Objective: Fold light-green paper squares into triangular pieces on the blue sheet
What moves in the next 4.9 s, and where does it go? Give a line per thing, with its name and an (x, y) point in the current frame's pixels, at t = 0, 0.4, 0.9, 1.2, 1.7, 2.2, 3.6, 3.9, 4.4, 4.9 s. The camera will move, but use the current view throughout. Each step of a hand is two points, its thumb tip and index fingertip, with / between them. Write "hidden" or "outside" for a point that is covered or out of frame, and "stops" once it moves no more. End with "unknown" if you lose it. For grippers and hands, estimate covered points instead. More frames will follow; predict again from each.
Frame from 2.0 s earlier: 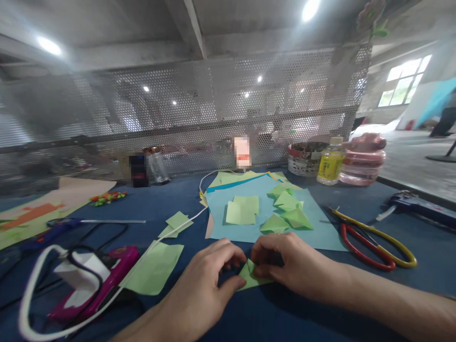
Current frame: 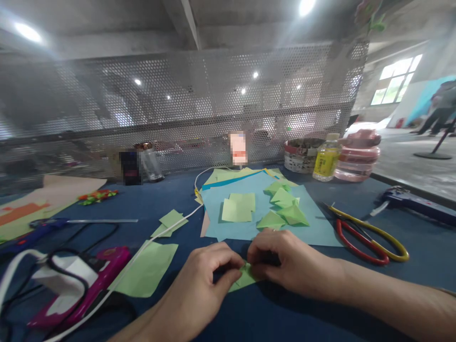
light-green folded paper triangle: (244, 276) (246, 275) (246, 274) (246, 272) (246, 274) (247, 273) (251, 272) (252, 273) (244, 278) (259, 242)
left hand: (238, 268)/(246, 277) (235, 270)/(243, 285) (232, 270)/(240, 290) (230, 288)/(239, 297) (230, 284)/(237, 295) (230, 281)/(237, 295) (241, 288)/(246, 306) (237, 285)/(249, 299) (228, 272)/(246, 289) (227, 266)/(246, 279)
right hand: (261, 270)/(254, 271) (258, 266)/(251, 276) (260, 266)/(255, 285) (270, 268)/(255, 288) (270, 274)/(264, 286) (268, 276)/(269, 287) (270, 278)/(274, 287) (262, 261)/(253, 267) (254, 271)/(247, 267) (268, 242)/(253, 217)

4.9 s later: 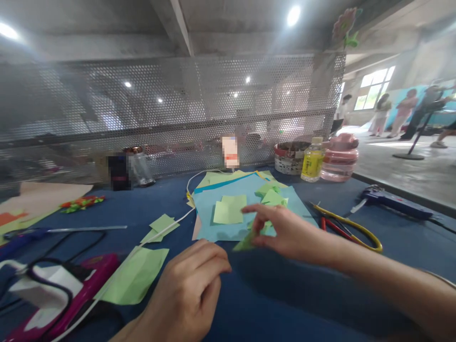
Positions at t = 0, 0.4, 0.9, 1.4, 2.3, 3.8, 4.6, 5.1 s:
light-green folded paper triangle: (247, 241) (251, 222) (281, 218) (274, 198) hidden hidden hidden hidden
light-green paper square: (233, 207) (233, 207) (233, 207) (233, 207) (233, 210) (236, 268) (234, 256) (236, 258)
light-green folded paper triangle: (263, 225) (263, 225) (284, 223) (274, 203) hidden hidden hidden hidden
left hand: (215, 265)/(233, 276) (215, 267)/(233, 277) (217, 268)/(233, 279) (216, 269)/(232, 282) (205, 253)/(219, 263) (235, 261)/(234, 234) (224, 235)/(243, 256) (235, 250)/(241, 270)
right hand: (256, 241)/(242, 217) (266, 212)/(262, 213) (286, 211)/(288, 215) (278, 197)/(275, 190) (228, 201)/(228, 194) (258, 261)/(249, 267) (249, 246)/(265, 255) (249, 249)/(266, 258)

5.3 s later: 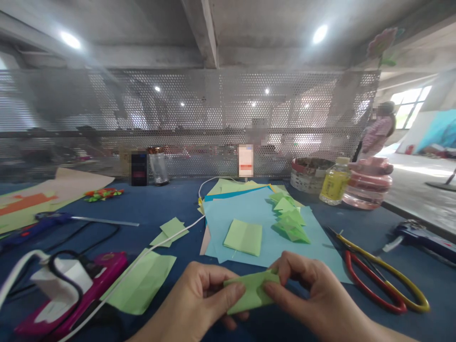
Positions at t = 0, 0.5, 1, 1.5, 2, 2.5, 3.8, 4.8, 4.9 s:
light-green paper square: (252, 291) (256, 292) (259, 298) (259, 295) (257, 302) (247, 284) (258, 295) (259, 314) (261, 319)
left hand: (253, 281)/(253, 305) (251, 285)/(251, 312) (255, 289)/(253, 315) (264, 314)/(253, 305) (253, 312)/(232, 335) (246, 293)/(234, 311) (248, 302)/(234, 315) (251, 282)/(242, 301) (255, 292)/(244, 303)
right hand: (267, 282)/(285, 295) (259, 298)/(258, 297) (262, 305)/(264, 319) (261, 302)/(269, 320) (260, 309)/(265, 327) (266, 297)/(274, 312) (261, 296)/(270, 309) (270, 280)/(260, 268) (270, 280)/(258, 267)

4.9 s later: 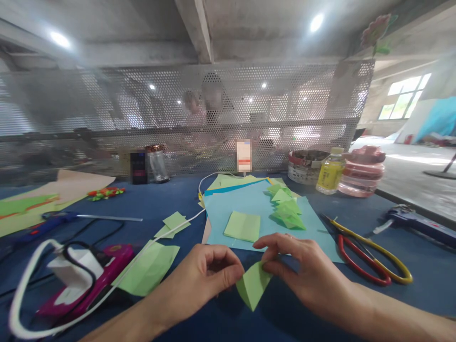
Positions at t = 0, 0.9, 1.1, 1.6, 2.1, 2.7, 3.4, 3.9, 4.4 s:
light-green paper square: (254, 284) (245, 273) (244, 272) (245, 267) stops
left hand: (251, 268)/(242, 279) (230, 276)/(240, 249) (229, 278)/(241, 248) (240, 289)/(240, 304) (246, 312)/(256, 314) (245, 309)/(257, 310) (245, 310)/(256, 313) (245, 308)/(256, 311) (253, 310)/(258, 307)
right hand: (265, 260)/(254, 249) (265, 271)/(261, 291) (267, 267)/(264, 288) (265, 278)/(260, 291) (266, 277)/(266, 296) (261, 280)/(268, 282) (259, 278)/(266, 278) (262, 274)/(267, 278) (264, 275)/(267, 278)

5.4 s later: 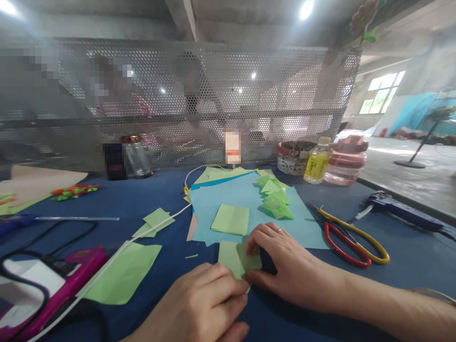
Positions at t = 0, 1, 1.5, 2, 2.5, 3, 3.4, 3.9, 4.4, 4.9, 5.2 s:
light-green paper square: (239, 259) (240, 269) (240, 270) (240, 270) (239, 269) (238, 269) (233, 270) (234, 266) (231, 270) stops
left hand: (243, 317)/(254, 306) (228, 279)/(228, 302) (231, 278)/(227, 293) (231, 279)/(229, 291) (230, 282)/(228, 292) (229, 280)/(230, 280) (217, 274)/(214, 272) (218, 299)/(238, 309) (224, 305)/(239, 313) (222, 310)/(245, 315) (219, 309)/(244, 312)
right hand: (254, 274)/(251, 259) (270, 285)/(247, 316) (267, 301)/(258, 324) (270, 301)/(256, 324) (270, 310)/(246, 319) (272, 311)/(246, 324) (274, 310)/(245, 325) (272, 306)/(242, 322) (247, 276)/(246, 277) (248, 273)/(250, 276) (247, 274)/(250, 276)

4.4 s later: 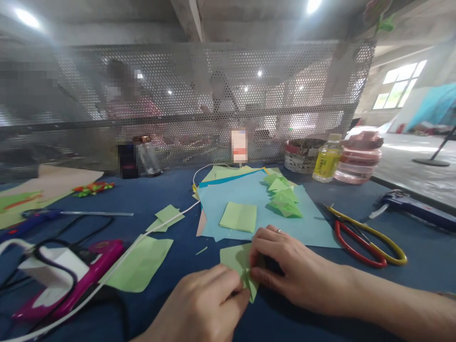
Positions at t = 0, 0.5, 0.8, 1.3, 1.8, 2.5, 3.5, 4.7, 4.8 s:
light-green paper square: (240, 265) (240, 264) (239, 263) (241, 262) (244, 265) (246, 265) (244, 255) (242, 262) (242, 262)
left hand: (234, 297)/(249, 306) (233, 302)/(254, 308) (230, 300)/(253, 305) (242, 297)/(259, 301) (238, 300)/(259, 304) (226, 302)/(257, 311) (233, 282)/(246, 284) (235, 291)/(240, 305) (235, 290)/(239, 302)
right hand: (256, 271)/(255, 272) (256, 268)/(259, 272) (256, 269)/(259, 272) (255, 271)/(259, 271) (264, 268)/(257, 258) (258, 247)/(244, 242) (271, 263)/(247, 257) (252, 267)/(260, 269) (252, 266)/(261, 269)

